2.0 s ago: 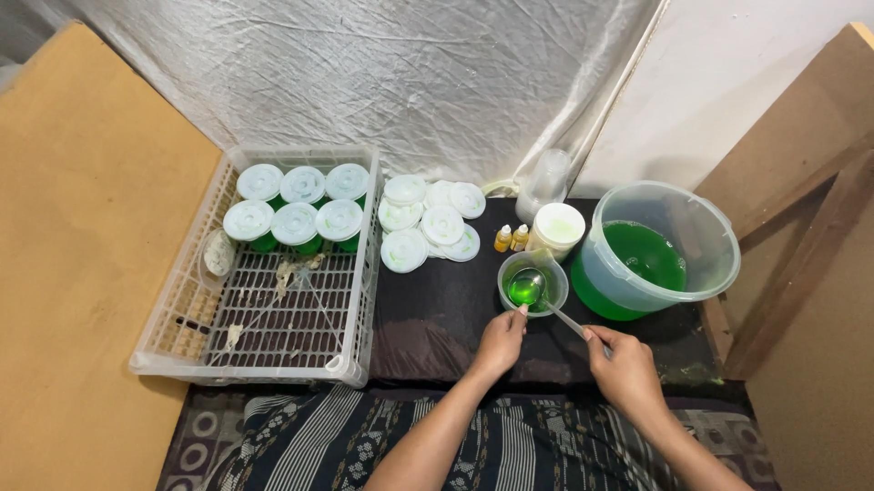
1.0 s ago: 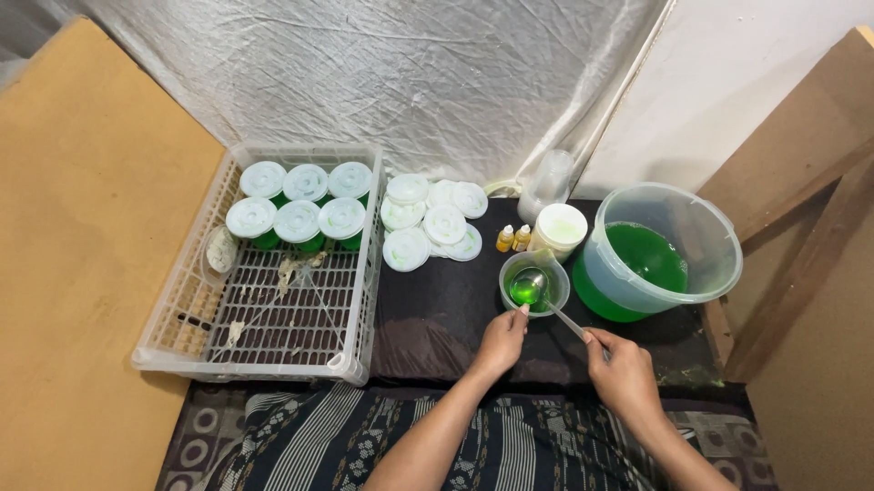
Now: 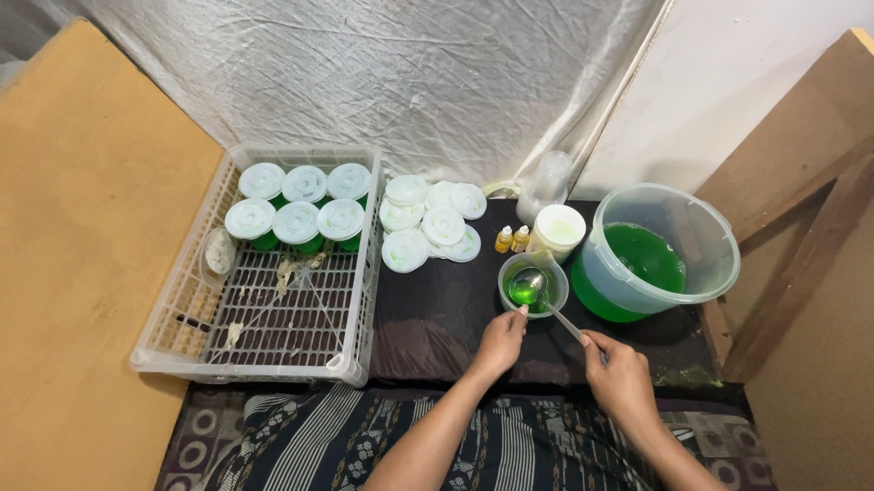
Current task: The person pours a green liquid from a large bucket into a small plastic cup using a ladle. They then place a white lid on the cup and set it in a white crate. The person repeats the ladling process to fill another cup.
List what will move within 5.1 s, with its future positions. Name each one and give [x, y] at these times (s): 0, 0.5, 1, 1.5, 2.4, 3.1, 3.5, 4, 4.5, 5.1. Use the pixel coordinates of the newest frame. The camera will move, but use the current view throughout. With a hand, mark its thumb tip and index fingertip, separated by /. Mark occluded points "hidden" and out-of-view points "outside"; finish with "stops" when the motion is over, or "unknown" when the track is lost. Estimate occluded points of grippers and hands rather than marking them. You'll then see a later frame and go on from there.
metal ladle: [548, 304] [548, 304] [548, 304] [548, 305] [548, 305] [551, 305] [551, 309] [598, 264] [670, 240] [663, 250]
right hand: [587, 341]/[580, 334] [586, 342]/[579, 335] [584, 344]/[581, 336] [583, 346]/[580, 335] [583, 349]/[578, 335] [577, 357]/[574, 335] [576, 368]/[574, 349] [661, 288]/[655, 291] [725, 247]/[720, 246] [719, 242]/[720, 253]

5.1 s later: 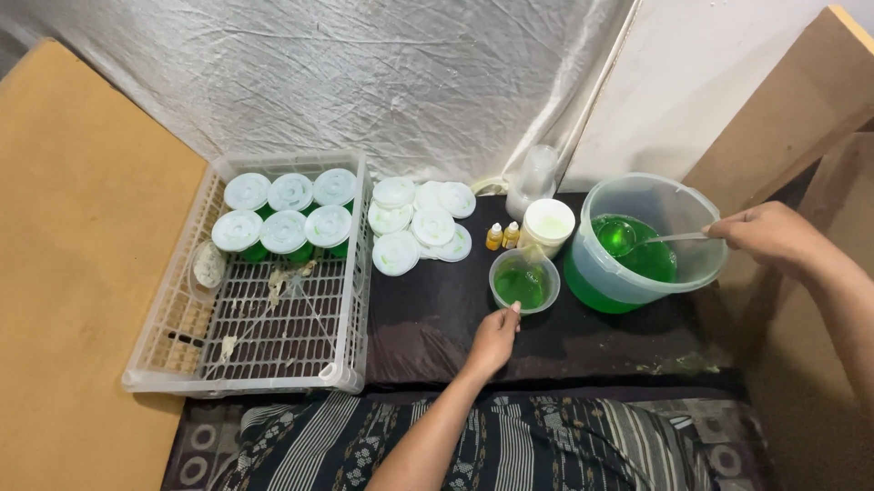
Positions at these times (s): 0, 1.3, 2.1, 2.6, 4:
metal ladle: [651, 239] [559, 275] [551, 298] stops
right hand: [705, 228]/[708, 239] [617, 259]/[616, 263] [606, 295]/[600, 298] [598, 310]/[593, 313] [589, 317]/[583, 317]

